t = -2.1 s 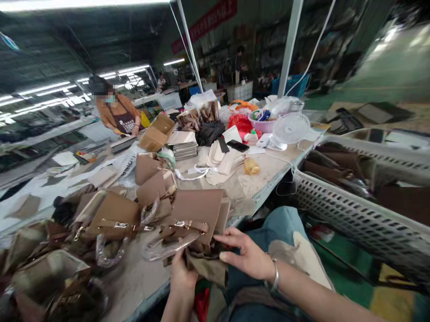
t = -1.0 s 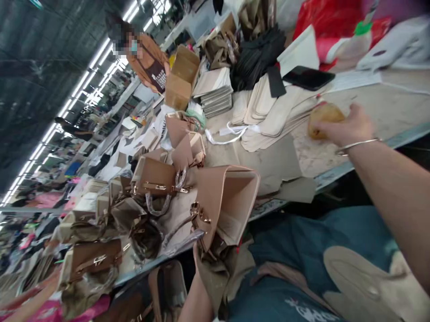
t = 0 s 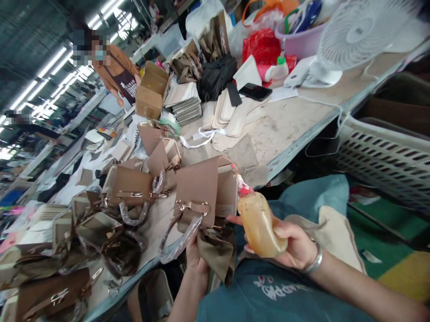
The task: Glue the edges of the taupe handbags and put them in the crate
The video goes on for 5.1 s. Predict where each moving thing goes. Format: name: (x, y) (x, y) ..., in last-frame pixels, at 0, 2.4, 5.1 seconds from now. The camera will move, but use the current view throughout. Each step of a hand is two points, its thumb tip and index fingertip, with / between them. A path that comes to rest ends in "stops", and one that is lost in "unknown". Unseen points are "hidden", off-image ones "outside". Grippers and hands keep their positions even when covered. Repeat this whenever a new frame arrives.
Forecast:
taupe handbag: (204, 199) (212, 201) (205, 209)
amber glue bottle with red nozzle: (259, 224) (261, 238) (281, 247)
left hand: (201, 227)/(208, 223) (230, 231)/(227, 228) (218, 233)/(219, 234)
right hand: (273, 234)/(246, 210) (277, 235)/(248, 215) (292, 251)/(284, 234)

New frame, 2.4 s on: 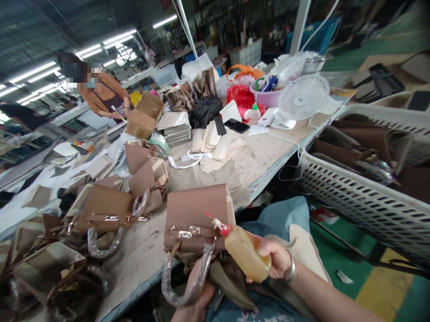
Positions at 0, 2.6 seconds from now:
taupe handbag: (199, 222) (191, 232)
amber glue bottle with red nozzle: (246, 253) (275, 276)
left hand: (216, 254)/(213, 251) (204, 258)/(205, 260)
right hand: (260, 253)/(234, 235) (273, 268)/(266, 252)

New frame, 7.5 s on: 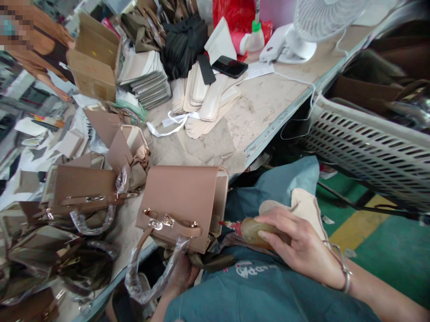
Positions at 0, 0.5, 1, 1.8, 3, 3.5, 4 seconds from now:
taupe handbag: (181, 207) (179, 205) (177, 202) (171, 199) hidden hidden (173, 199)
amber glue bottle with red nozzle: (262, 233) (261, 237) (261, 207) (258, 206) (253, 199) (292, 201) (244, 291)
right hand: (265, 230)/(256, 222) (263, 229)/(254, 223) (262, 201)/(256, 193) (260, 197)/(254, 192) (254, 190)/(250, 184) (301, 189)/(278, 179) (252, 273)/(219, 221)

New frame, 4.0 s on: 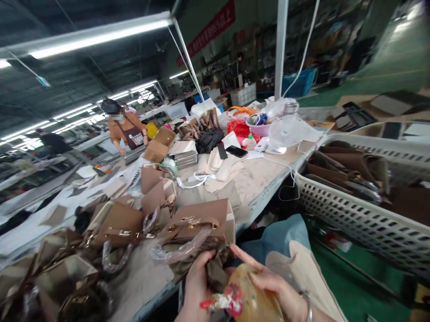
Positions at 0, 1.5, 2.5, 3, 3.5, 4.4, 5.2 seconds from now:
taupe handbag: (200, 231) (211, 221) (201, 234) (204, 227) (205, 227) (212, 216) (217, 210)
amber glue bottle with red nozzle: (250, 300) (228, 267) (270, 244) (259, 252) (254, 249) (256, 244) (260, 233)
left hand: (218, 249)/(219, 251) (210, 240)/(210, 229) (187, 238)/(200, 241) (193, 238)/(205, 240) (195, 237)/(207, 241) (204, 216)/(214, 220) (209, 205)/(218, 210)
right hand: (254, 277)/(231, 248) (232, 254)/(214, 232) (268, 238)/(267, 234) (255, 244)/(255, 246) (253, 245)/(251, 245) (260, 245)/(256, 243) (262, 234)/(259, 233)

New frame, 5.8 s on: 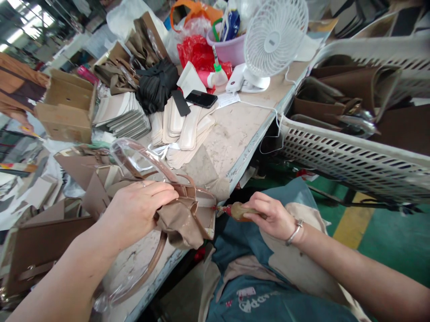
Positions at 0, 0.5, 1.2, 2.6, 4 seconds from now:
taupe handbag: (177, 210) (178, 206) (179, 204) (180, 197) (180, 195)
amber glue bottle with red nozzle: (243, 212) (239, 204) (240, 199) (239, 181) (236, 163)
left hand: (160, 199)/(177, 199) (171, 185)/(181, 186) (177, 175)/(185, 178) (178, 166)/(188, 167) (176, 166)/(187, 166)
right hand: (247, 213)/(242, 211) (246, 208)/(239, 208) (246, 209)/(238, 209) (249, 189)/(240, 191) (246, 170)/(237, 171)

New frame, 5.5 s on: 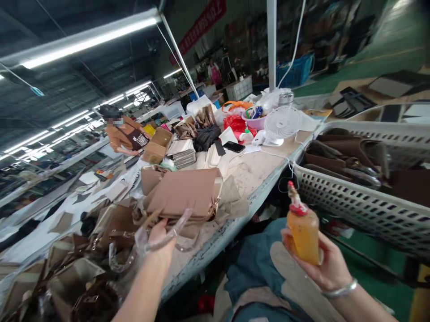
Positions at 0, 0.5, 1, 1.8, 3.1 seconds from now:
taupe handbag: hidden (202, 230) (203, 232) (208, 228) (211, 227)
amber glue bottle with red nozzle: (304, 233) (263, 239) (246, 248) (240, 263) (283, 270)
right hand: (308, 225)/(297, 219) (272, 231)/(263, 224) (251, 238)/(245, 233) (245, 249)/(238, 242) (282, 262)/(281, 264)

